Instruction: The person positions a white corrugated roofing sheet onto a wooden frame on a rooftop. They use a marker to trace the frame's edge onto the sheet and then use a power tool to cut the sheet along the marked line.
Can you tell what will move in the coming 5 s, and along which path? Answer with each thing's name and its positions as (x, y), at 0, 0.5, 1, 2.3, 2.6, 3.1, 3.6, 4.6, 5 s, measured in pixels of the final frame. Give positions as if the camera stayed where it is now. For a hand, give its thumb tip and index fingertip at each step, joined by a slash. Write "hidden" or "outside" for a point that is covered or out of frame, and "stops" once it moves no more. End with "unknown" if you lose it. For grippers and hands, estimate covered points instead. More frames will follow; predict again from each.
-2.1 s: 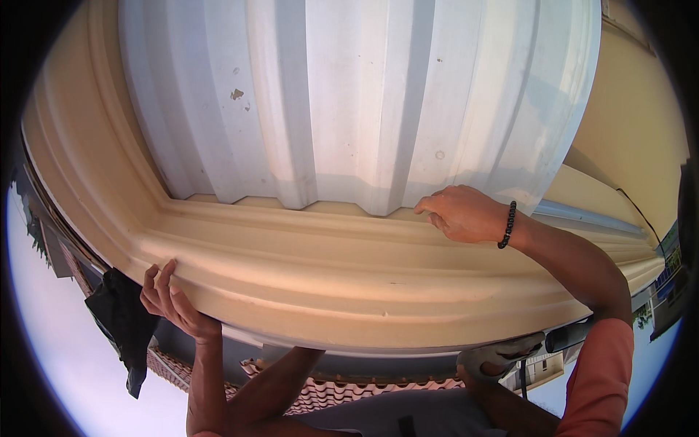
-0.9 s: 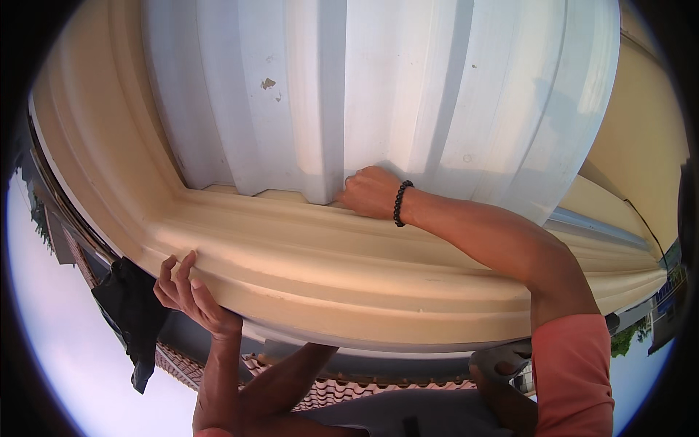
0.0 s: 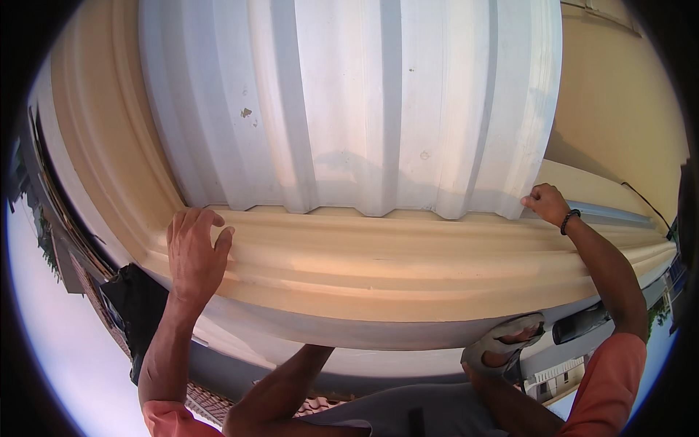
white corrugated roofing sheet: (352, 104) (353, 100) (352, 99) (354, 97) (354, 98) (356, 105) (356, 102) (358, 103) (370, 103)
left hand: (231, 238)/(220, 227) (298, 200)/(270, 209) (301, 198)/(278, 202) (298, 197)/(278, 196) (297, 197)/(275, 196) (298, 199)/(275, 200) (299, 198)/(277, 200) (296, 197)/(276, 200) (293, 199)/(271, 203)
right hand: (525, 202)/(535, 205) (520, 207)/(530, 211) (387, 207)/(372, 202) (524, 206)/(516, 201) (532, 213)/(528, 211) (497, 213)/(491, 208) (443, 188)/(439, 185) (526, 212)/(522, 214) (531, 216)/(529, 212)

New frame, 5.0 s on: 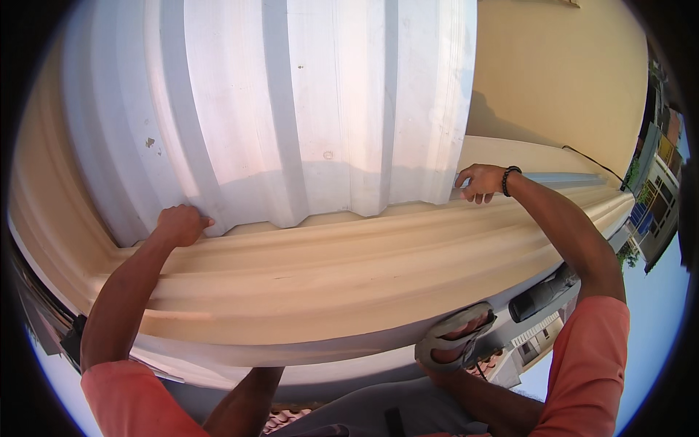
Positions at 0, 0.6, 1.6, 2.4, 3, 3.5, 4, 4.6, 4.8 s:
white corrugated roofing sheet: (273, 109) (280, 104) (286, 109) (250, 119) (242, 120) (236, 120) (213, 118) (236, 128) (242, 128)
right hand: (463, 197)/(462, 193) (445, 209)/(447, 201) (444, 212)/(442, 204) (444, 207)/(444, 200) (443, 205)/(444, 199) (445, 203)/(446, 197) (449, 198)/(454, 196) (446, 200)/(450, 200) (448, 202)/(447, 196)

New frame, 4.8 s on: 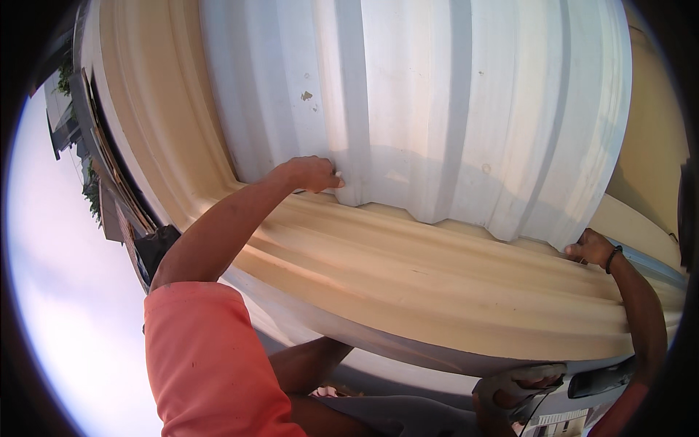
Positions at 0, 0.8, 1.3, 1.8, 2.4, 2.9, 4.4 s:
white corrugated roofing sheet: (421, 111) (419, 115) (403, 106) outside outside stops
left hand: (338, 182)/(318, 184) (285, 164)/(276, 155) (294, 129)/(274, 137) (295, 132)/(278, 134) (376, 200)/(364, 174) (378, 202)/(368, 179) (345, 189)/(334, 172)
right hand: (569, 253)/(568, 247) (570, 251)/(569, 249) (570, 237)/(573, 242) (564, 240)/(573, 241) (618, 257)/(621, 248) (629, 293)/(632, 282) (571, 401)/(572, 398)

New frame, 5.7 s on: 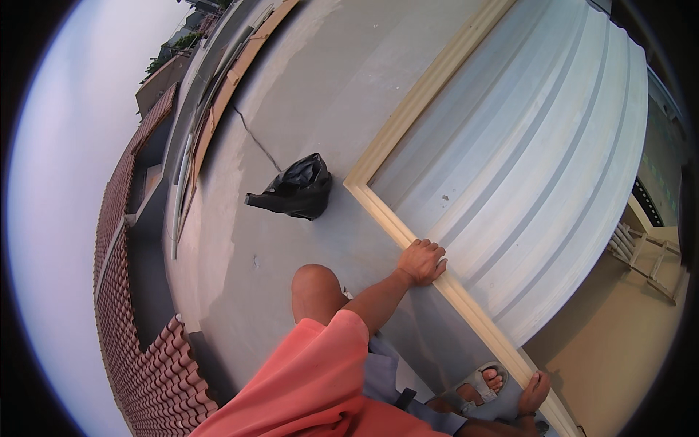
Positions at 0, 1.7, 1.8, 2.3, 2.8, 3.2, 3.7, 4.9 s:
left hand: (443, 262)/(438, 257) (445, 259)/(440, 255) (442, 259)/(438, 254) (435, 257)/(432, 252) (431, 255)/(428, 251) (433, 257)/(430, 251) (436, 258)/(433, 252) (429, 254)/(426, 249)
right hand: (536, 376)/(537, 375) (534, 378)/(535, 374) (532, 375)/(533, 375) (530, 375)/(532, 374) (527, 375)/(529, 374) (526, 374)/(529, 373) (529, 375)/(532, 374) (547, 360)/(548, 363)

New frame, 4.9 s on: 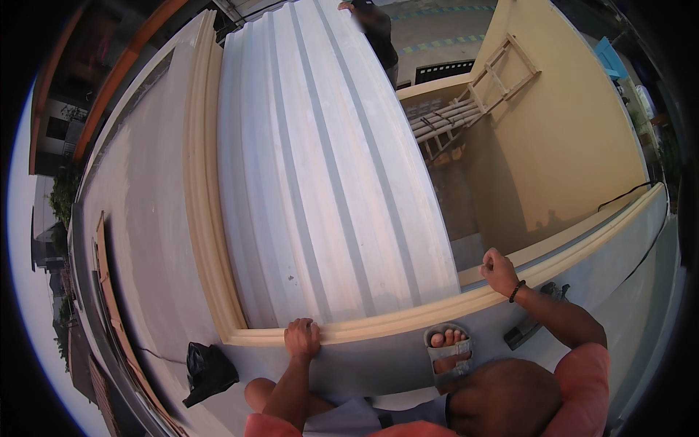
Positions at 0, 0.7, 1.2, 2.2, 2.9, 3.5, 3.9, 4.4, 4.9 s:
black marker pen: hidden hidden (342, 248) (424, 259) (339, 270) (343, 233) (330, 277) (336, 284) (349, 272)
white marker cap: hidden hidden (351, 229) (421, 242) (322, 270) (329, 307) (326, 304) (333, 310) (355, 259)
left hand: (314, 325)/(311, 323) (317, 326)/(314, 324) (320, 328)/(316, 325) (320, 328)/(316, 321) (315, 264)/(325, 266) (337, 306)/(341, 310) (335, 306)/(339, 299) (344, 312)/(341, 309) (261, 338)/(253, 331)
right hand: (482, 266)/(487, 265) (444, 165)/(449, 174) (415, 193)/(419, 191) (430, 263)/(437, 264) (355, 256)/(349, 253) (365, 219)/(358, 223) (341, 272)/(326, 270) (346, 287)/(327, 285) (347, 280)/(343, 279)

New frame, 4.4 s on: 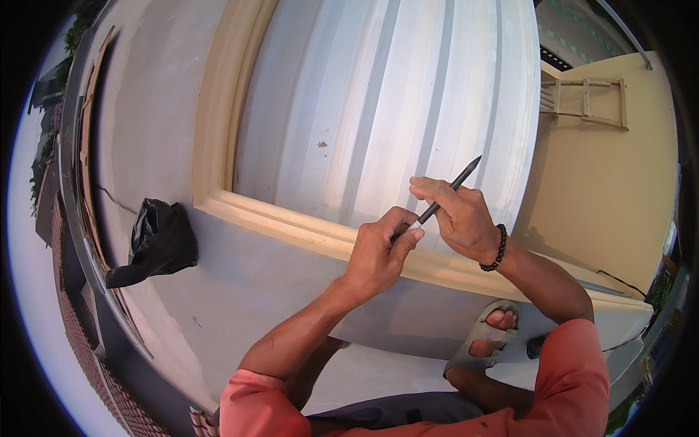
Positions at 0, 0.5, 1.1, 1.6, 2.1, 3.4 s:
black marker pen: (449, 190) (439, 178) (391, 205) (386, 213) (401, 202) (371, 233)
white marker cap: (414, 226) (456, 165) (411, 198) (407, 206) (425, 196) (388, 231)
left hand: (419, 233)/(411, 225) (253, 217)/(244, 202) (249, 218)/(246, 209) (246, 221)/(245, 211) (243, 222)/(242, 214) (247, 224)/(242, 216)
right hand: (436, 198)/(417, 182) (425, 186)/(411, 182) (380, 211)/(382, 209) (380, 216)/(380, 213) (397, 206)/(397, 204) (373, 236)/(369, 229)

